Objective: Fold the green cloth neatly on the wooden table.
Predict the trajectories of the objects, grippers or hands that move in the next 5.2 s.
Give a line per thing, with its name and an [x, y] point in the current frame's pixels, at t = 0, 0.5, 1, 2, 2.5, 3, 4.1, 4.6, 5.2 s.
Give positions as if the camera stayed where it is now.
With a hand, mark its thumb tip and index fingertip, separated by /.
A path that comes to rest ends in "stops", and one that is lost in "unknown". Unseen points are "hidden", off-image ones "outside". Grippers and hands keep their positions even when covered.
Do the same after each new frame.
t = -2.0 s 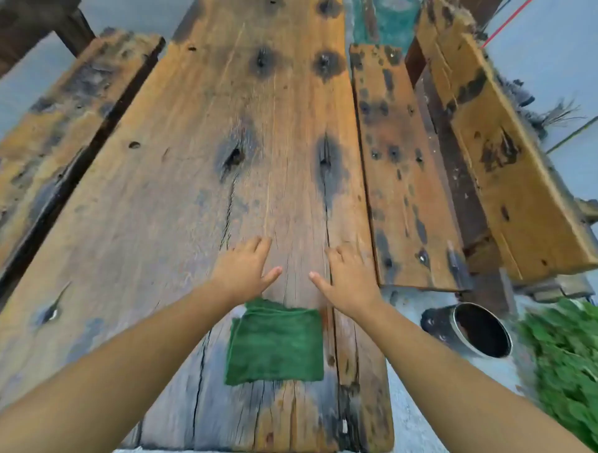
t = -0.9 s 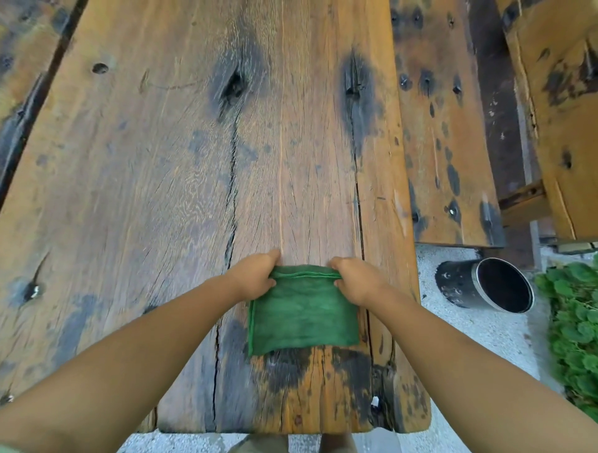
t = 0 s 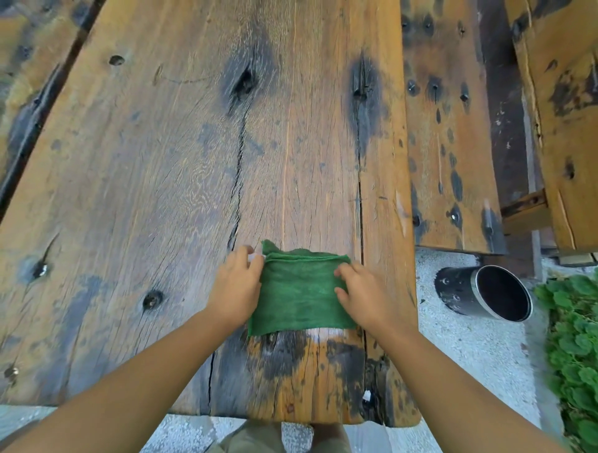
green cloth: [301, 291] [303, 291] [305, 280] [301, 265] [298, 266] [267, 258] [266, 263] [266, 262] [510, 341]
left hand: [252, 283]/[256, 263] [259, 343]/[263, 324] [257, 304]/[261, 303] [259, 243]/[250, 244] [302, 264]/[304, 259] [288, 255]/[298, 254] [241, 257]/[246, 248] [260, 286]/[265, 272] [489, 344]/[486, 294]
right hand: [336, 286]/[336, 272] [330, 329]/[335, 307] [341, 291]/[338, 292] [342, 250]/[349, 247] [334, 269]/[348, 263] [297, 258]/[294, 257] [302, 259]/[301, 256] [282, 265]/[291, 264] [481, 324]/[493, 313]

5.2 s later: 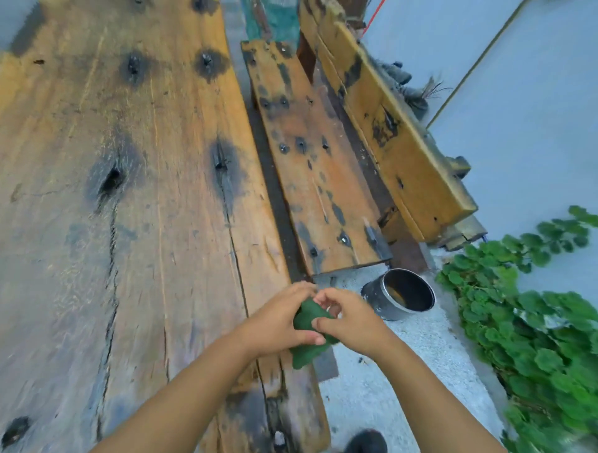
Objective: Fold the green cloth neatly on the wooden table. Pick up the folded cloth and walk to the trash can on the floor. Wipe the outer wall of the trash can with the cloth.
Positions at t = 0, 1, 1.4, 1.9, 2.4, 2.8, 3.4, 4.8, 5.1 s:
green cloth: [309, 332] [469, 332] [413, 328] [410, 336] [411, 335] [422, 330] [406, 318] [408, 330] [414, 328]
black trash can with silver rim: [398, 296] [398, 296] [398, 296] [398, 296] [399, 294] [395, 308] [390, 315] [383, 312] [380, 312]
left hand: [324, 340]/[320, 300] [477, 321]/[471, 317] [418, 318]/[421, 321] [409, 309]/[408, 311] [406, 309]/[402, 307] [416, 299]/[411, 301] [400, 300]/[398, 304] [390, 296]/[389, 303] [380, 309]/[382, 307]
right hand: [313, 326]/[315, 313] [486, 319]/[467, 316] [416, 322]/[415, 318] [413, 331]/[412, 327] [413, 329]/[411, 326] [426, 325]/[421, 319] [406, 312]/[410, 310] [408, 325]/[415, 328] [414, 322]/[420, 324]

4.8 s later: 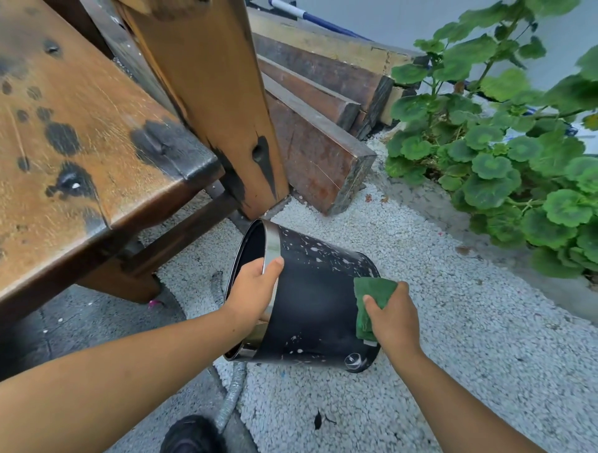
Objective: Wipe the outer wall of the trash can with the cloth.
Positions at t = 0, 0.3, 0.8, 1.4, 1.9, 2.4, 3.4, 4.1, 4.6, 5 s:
green cloth: [374, 306] [377, 298] [315, 303] [331, 311] [368, 317] [348, 297] [324, 295] [369, 305] [351, 288] [294, 295]
black trash can with silver rim: [303, 297] [297, 302] [309, 317] [305, 317] [299, 318] [298, 317] [305, 305] [298, 316] [303, 310] [311, 319]
left hand: [279, 257]/[290, 275] [264, 305]/[275, 295] [288, 272]/[307, 284] [289, 268]/[281, 289] [295, 298]/[289, 295] [274, 291]/[284, 296] [256, 247]/[253, 256] [276, 326]/[282, 303] [271, 304]/[283, 301] [268, 255]/[290, 268]
right hand: [368, 293]/[385, 293] [371, 283]/[386, 281] [305, 287]/[319, 275] [321, 295]/[338, 289] [360, 303]/[376, 301] [340, 279]/[353, 275] [317, 280]/[339, 274] [363, 293]/[381, 289] [344, 270]/[359, 267] [283, 279]/[306, 272]

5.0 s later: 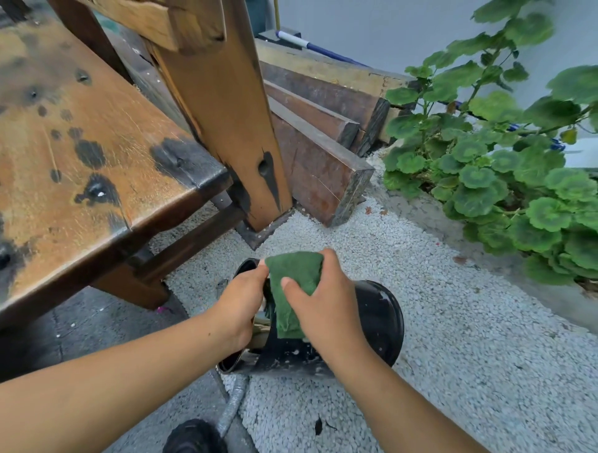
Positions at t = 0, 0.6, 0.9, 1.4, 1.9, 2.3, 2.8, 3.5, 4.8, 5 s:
green cloth: [293, 291] [330, 294] [367, 295] [381, 291] [308, 287] [298, 287] [333, 284] [362, 289] [318, 295] [335, 297]
black trash can with silver rim: [311, 319] [311, 314] [305, 309] [313, 303] [305, 318] [304, 315] [301, 308] [296, 304] [304, 318] [299, 317]
left hand: [271, 257]/[291, 269] [268, 247]/[278, 263] [264, 235]/[259, 241] [287, 284]/[304, 291] [273, 253]/[287, 258] [282, 254]/[306, 267] [281, 255]/[292, 271] [278, 257]/[287, 260] [297, 272]/[300, 275] [289, 274]/[291, 273]
right hand: [284, 276]/[305, 270] [321, 279]/[345, 275] [360, 280]/[381, 278] [376, 276]/[394, 277] [299, 272]/[318, 267] [286, 274]/[313, 262] [324, 270]/[345, 267] [358, 275]/[376, 276] [309, 280]/[329, 275] [329, 284]/[347, 280]

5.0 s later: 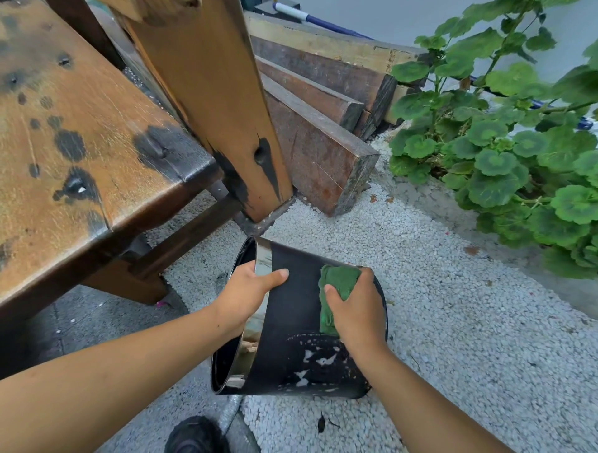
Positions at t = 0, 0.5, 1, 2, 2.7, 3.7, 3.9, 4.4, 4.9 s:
green cloth: [337, 296] [363, 298] [357, 278] [306, 308] [357, 309] [313, 306] [287, 319] [321, 311] [367, 309]
black trash can with silver rim: [298, 319] [295, 318] [299, 318] [307, 328] [298, 329] [301, 330] [307, 332] [303, 328] [300, 328]
left hand: [287, 272]/[289, 271] [275, 256]/[270, 266] [272, 273]/[276, 274] [292, 283]/[292, 282] [274, 284]/[275, 286] [269, 279]/[276, 283] [270, 270]/[297, 288] [269, 269]/[267, 274] [262, 276]/[269, 278]
right hand: [330, 281]/[350, 278] [357, 285]/[377, 279] [350, 261]/[365, 258] [296, 290]/[321, 284] [353, 296]/[372, 292] [306, 284]/[324, 284] [276, 297]/[303, 289] [311, 294]/[336, 289] [361, 293]/[382, 291]

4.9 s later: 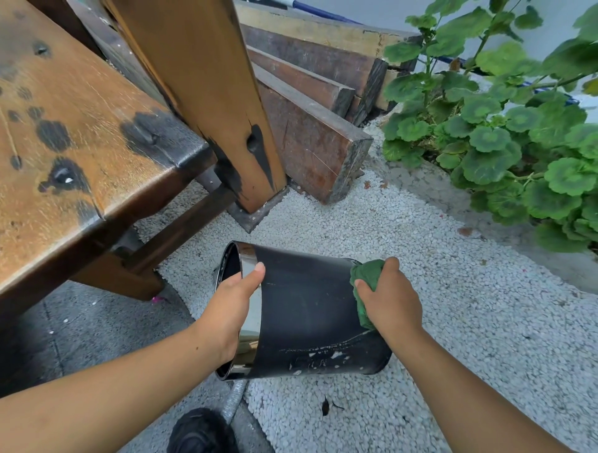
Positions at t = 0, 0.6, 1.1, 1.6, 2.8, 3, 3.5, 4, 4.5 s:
green cloth: [367, 290] [376, 294] [405, 265] [323, 264] [394, 288] [407, 288] [411, 293] [394, 276] [347, 266]
black trash can with silver rim: [302, 312] [296, 314] [309, 311] [319, 300] [315, 303] [314, 306] [307, 316] [307, 327] [300, 321]
left hand: [262, 261]/[268, 264] [236, 259]/[244, 271] [268, 276]/[276, 271] [274, 234]/[274, 242] [295, 249]/[279, 247] [285, 249]/[280, 252] [273, 308]/[285, 278] [265, 277]/[266, 271] [273, 256]/[276, 262]
right hand: [361, 275]/[381, 272] [361, 271]/[361, 268] [392, 240]/[388, 238] [306, 245]/[328, 243] [385, 269]/[405, 272] [399, 262]/[406, 261] [399, 264]/[397, 261] [380, 249]/[386, 243] [335, 243]/[357, 244]

